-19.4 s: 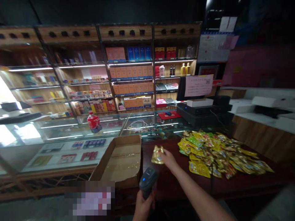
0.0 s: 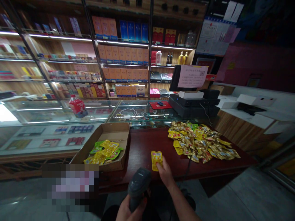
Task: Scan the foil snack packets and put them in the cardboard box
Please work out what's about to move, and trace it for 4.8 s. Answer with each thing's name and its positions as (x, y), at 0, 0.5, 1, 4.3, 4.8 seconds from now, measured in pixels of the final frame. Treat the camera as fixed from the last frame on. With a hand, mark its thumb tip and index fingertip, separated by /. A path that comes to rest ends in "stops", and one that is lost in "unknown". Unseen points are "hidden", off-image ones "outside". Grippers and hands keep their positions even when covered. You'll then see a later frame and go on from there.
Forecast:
yellow foil snack packet: (157, 160) (141, 138) (117, 141) hidden hidden
gold foil snack packet: hidden hidden hidden (125, 136) (117, 143)
right hand: (157, 163)/(157, 155) (141, 137)/(143, 133) (178, 142)/(179, 139) (131, 136)/(133, 129) (167, 153)/(169, 147)

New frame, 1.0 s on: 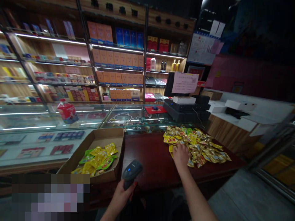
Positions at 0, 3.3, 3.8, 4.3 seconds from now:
handheld barcode scanner: (132, 173) hidden hidden (128, 209)
gold foil snack packet: hidden (119, 143) (110, 151) hidden
yellow foil snack packet: hidden (172, 150) (167, 153) (159, 163)
right hand: (173, 148)/(174, 144) (125, 143)/(128, 135) (162, 159)/(164, 153) (158, 165)/(162, 156)

